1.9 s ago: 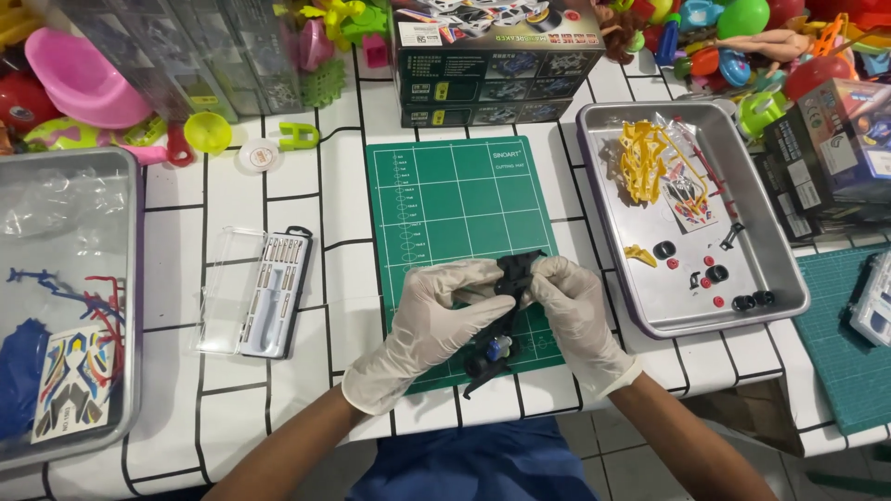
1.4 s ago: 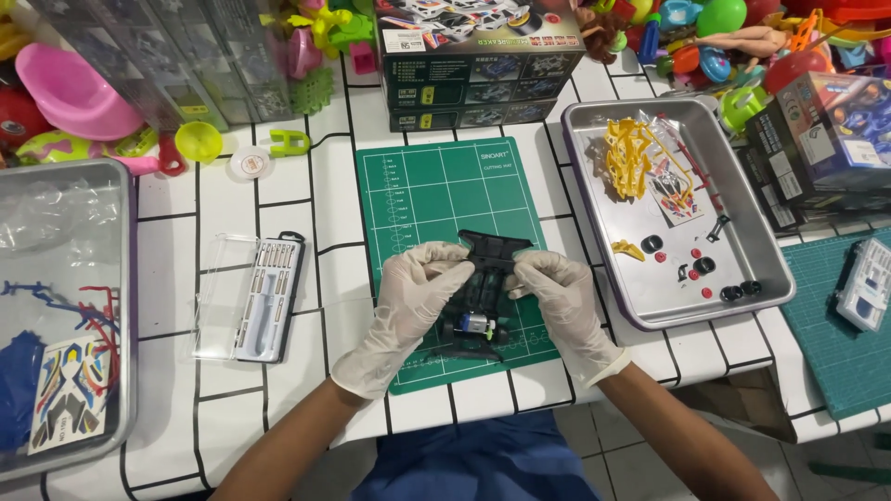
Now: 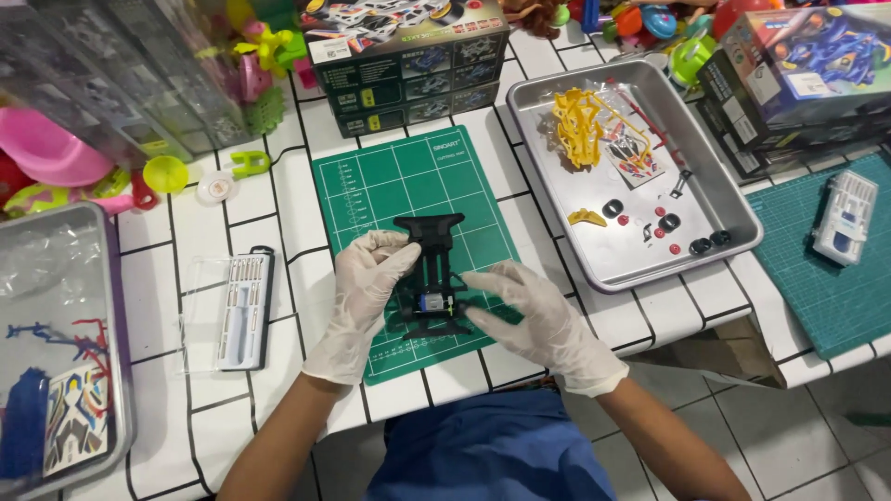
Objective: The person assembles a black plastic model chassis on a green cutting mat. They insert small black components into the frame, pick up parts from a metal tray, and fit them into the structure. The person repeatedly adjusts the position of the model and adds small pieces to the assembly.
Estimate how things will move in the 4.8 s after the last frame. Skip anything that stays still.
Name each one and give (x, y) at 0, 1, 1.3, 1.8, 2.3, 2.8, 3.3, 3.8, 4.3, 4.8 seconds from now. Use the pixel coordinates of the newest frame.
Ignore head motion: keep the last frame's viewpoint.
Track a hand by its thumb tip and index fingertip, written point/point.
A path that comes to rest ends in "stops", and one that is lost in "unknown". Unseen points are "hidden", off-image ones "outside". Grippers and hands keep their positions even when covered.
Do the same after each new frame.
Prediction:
black model car chassis: (432, 276) (427, 277) (429, 276) (431, 281) (429, 279) (427, 282) (414, 288) (411, 289) (427, 280) (427, 280)
small black wheel: (670, 221) (670, 221) (670, 221) (670, 221) (672, 221) (647, 217) (674, 198) (708, 191) (752, 195) (748, 241)
left hand: (419, 242)/(405, 237) (420, 245)/(409, 240) (421, 247)/(408, 241) (422, 250)/(408, 242) (413, 254)/(401, 243) (414, 251)/(402, 243) (410, 257)/(388, 241) (395, 258)/(371, 267) (501, 241)/(469, 221) (624, 214)/(636, 200)
right hand: (471, 308)/(465, 279) (438, 319)/(431, 286) (445, 316)/(438, 283) (485, 317)/(504, 279) (676, 233)/(659, 214) (638, 229)/(649, 201) (667, 196)/(666, 173) (696, 203)/(699, 175) (744, 207)/(739, 187) (739, 249)/(767, 222)

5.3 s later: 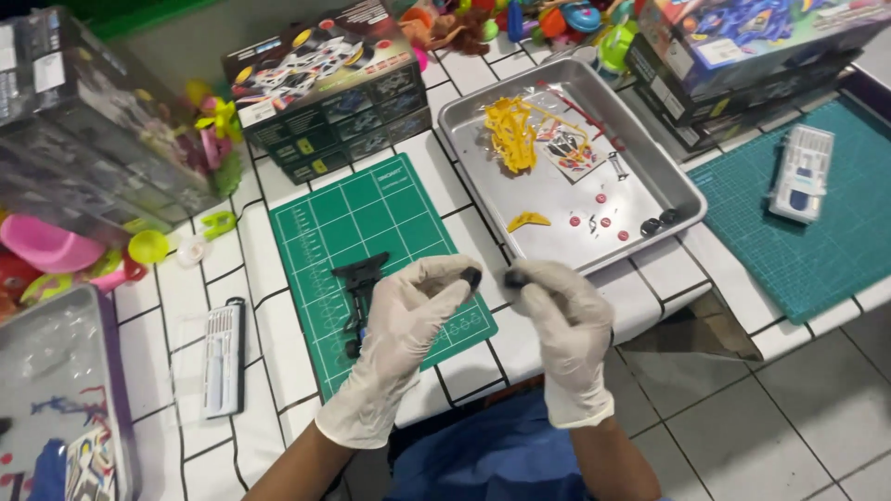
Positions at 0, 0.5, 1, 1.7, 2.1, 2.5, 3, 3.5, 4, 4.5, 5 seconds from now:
small black wheel: (514, 278) (774, 268) (732, 293) (393, 373) (417, 357) (418, 357) (424, 362) (418, 358) (423, 403) (420, 417) (413, 419)
small black wheel: (471, 277) (524, 219) (561, 180) stops
small black tire: (650, 227) (650, 227) (563, 272) (367, 373) (410, 361) (395, 354) (417, 357) (417, 357) (423, 404) (420, 418) (414, 419)
left hand: (481, 283)/(475, 263) (536, 185)/(549, 193) (646, 209)/(653, 221) (370, 389)/(371, 357) (409, 377)/(402, 354) (407, 365)/(392, 346) (420, 372)/(404, 344) (426, 373)/(413, 350) (415, 415)/(355, 386) (425, 430)/(397, 386) (409, 428)/(405, 404)
right hand: (520, 283)/(516, 265) (771, 277)/(785, 263) (738, 305)/(743, 293) (392, 390)/(395, 355) (425, 374)/(426, 344) (420, 373)/(426, 343) (420, 369)/(433, 354) (430, 381)/(428, 353) (436, 412)/(434, 387) (436, 417)/(430, 398) (421, 428)/(413, 403)

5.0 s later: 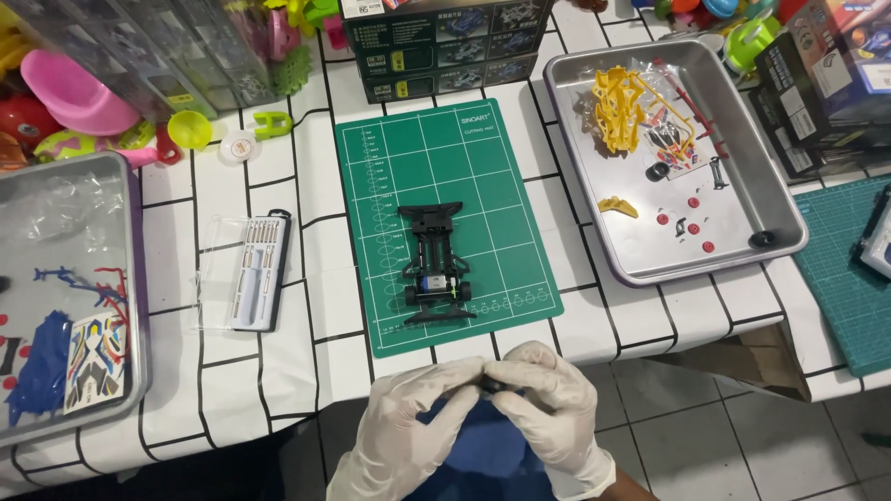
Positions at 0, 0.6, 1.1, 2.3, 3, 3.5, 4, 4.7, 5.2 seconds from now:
black model car chassis: (434, 262) (434, 262) (432, 260) (441, 232) (442, 229) (436, 229) (437, 231) (436, 226) (432, 232)
small black wheel: (489, 383) (519, 253) (484, 218) (457, 183) (449, 183) (439, 190) (434, 194) (440, 193) (439, 200)
small black tire: (487, 383) (519, 253) (484, 218) (457, 183) (449, 183) (439, 190) (434, 194) (440, 193) (439, 200)
left hand: (477, 390)/(479, 366) (423, 219)/(400, 176) (418, 225)/(418, 197) (419, 228)/(413, 205) (423, 238)/(415, 218) (425, 249)/(416, 237) (425, 260)/(413, 252) (426, 244)/(427, 228) (438, 232)/(432, 230)
right hand: (492, 393)/(493, 367) (518, 269)/(514, 235) (472, 233)/(482, 214) (455, 190)/(457, 178) (428, 223)/(440, 178) (406, 258)/(435, 177) (403, 252)/(431, 189) (410, 250)/(436, 191) (412, 245)/(435, 193)

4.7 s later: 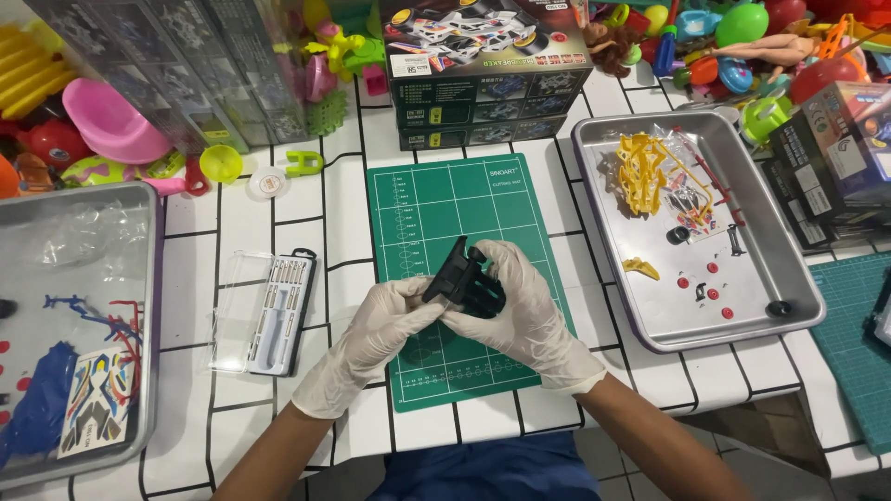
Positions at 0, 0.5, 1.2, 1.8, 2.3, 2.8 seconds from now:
black model car chassis: (472, 287) (466, 292) (460, 296) (458, 293) (435, 280) (449, 294)
small black wheel: (476, 253) (473, 259) (466, 266) (462, 264) (403, 255) (409, 282)
small black tire: (476, 253) (473, 259) (466, 266) (462, 264) (403, 255) (409, 282)
left hand: (461, 305)/(460, 286) (472, 292)/(464, 288) (467, 298)/(463, 295) (456, 291)/(466, 239) (408, 277)/(400, 251) (420, 303)/(410, 280)
right hand: (443, 308)/(473, 252) (443, 301)/(472, 252) (438, 318)/(468, 262) (427, 329)/(455, 244) (742, 220)/(742, 206) (745, 231)/(733, 207)

